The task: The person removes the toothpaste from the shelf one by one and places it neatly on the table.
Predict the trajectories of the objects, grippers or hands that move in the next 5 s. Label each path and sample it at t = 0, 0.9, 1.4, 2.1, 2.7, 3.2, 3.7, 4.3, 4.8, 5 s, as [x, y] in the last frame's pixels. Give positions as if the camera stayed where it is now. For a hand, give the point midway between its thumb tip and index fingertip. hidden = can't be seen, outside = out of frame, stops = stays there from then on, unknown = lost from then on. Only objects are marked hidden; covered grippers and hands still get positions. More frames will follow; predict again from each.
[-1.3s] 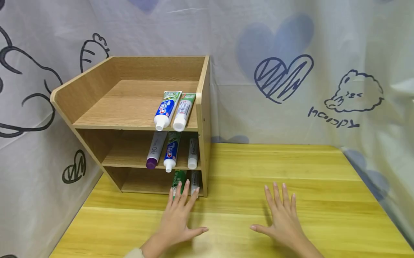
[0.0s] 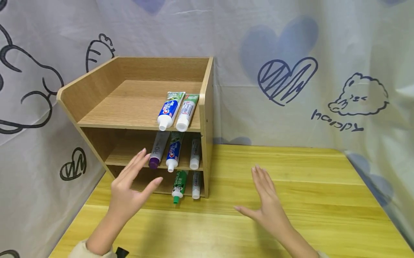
white and green toothpaste tube: [187, 113] [187, 113] [187, 113] [187, 113] [187, 113] [187, 113] [187, 112] [188, 111] [186, 101] [194, 97]
left hand: [156, 165] [98, 120] [83, 107] [72, 91] [73, 91] stops
right hand: [241, 185] [225, 166] [204, 155] [187, 135] [181, 125] [179, 121] [182, 120] [186, 120] [189, 114] [197, 111]

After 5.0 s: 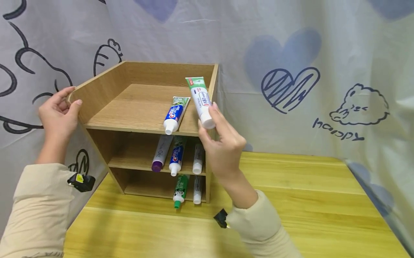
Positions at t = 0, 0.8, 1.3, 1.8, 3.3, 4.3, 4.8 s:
white and green toothpaste tube: [201, 102] [241, 112] [245, 130] [244, 142] [229, 169] [226, 173] [224, 174]
right hand: [204, 115] [244, 127] [247, 144] [245, 155] [229, 174] [224, 178] [221, 182]

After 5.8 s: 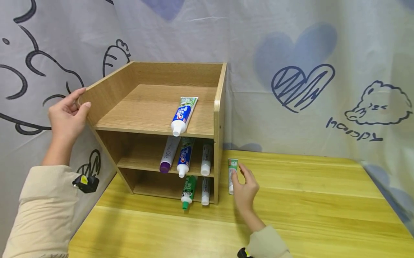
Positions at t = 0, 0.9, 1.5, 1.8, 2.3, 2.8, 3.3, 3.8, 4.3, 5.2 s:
blue Crest toothpaste tube: [184, 115] [184, 115] [184, 115] [184, 115] [184, 115] [183, 115] [184, 115] [188, 116] [189, 114] [198, 94]
right hand: [234, 166] [229, 147] [208, 138] [190, 131] [177, 123] [174, 121] [178, 119] [182, 121] [183, 119] [192, 101]

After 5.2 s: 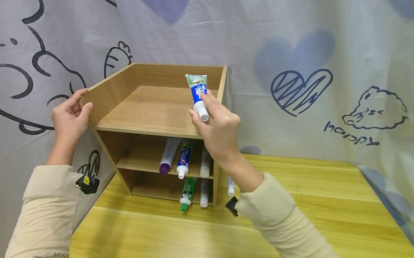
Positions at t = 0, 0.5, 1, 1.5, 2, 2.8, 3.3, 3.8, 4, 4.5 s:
blue Crest toothpaste tube: [199, 96] [218, 93] [239, 97] [253, 110] [257, 125] [261, 147] [259, 160] [258, 168] [258, 170] [256, 172]
right hand: [194, 103] [212, 100] [233, 104] [248, 119] [252, 134] [256, 155] [255, 167] [254, 174] [253, 175] [252, 177]

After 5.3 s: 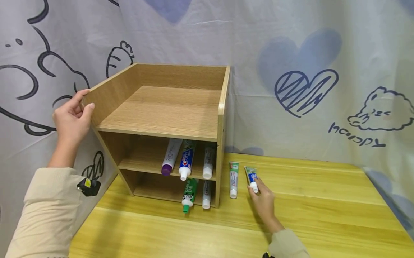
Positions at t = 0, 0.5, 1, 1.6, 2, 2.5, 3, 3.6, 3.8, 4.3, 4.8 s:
right hand: [248, 180] [247, 180] [245, 184] [246, 186] [247, 180] [243, 171] [232, 173] [214, 178] [207, 177] [202, 173] [201, 167]

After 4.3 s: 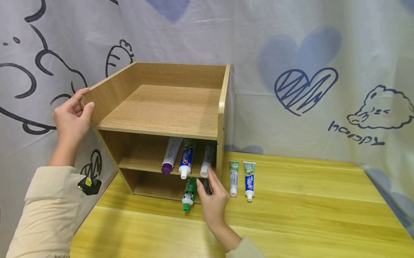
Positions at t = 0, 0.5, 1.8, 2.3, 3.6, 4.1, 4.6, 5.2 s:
white and green toothpaste tube: [207, 161] [206, 161] [207, 164] [208, 168] [208, 164] [209, 169] [216, 173] [226, 183]
right hand: [202, 172] [201, 166] [202, 169] [204, 175] [220, 175] [227, 175] [236, 175] [249, 181]

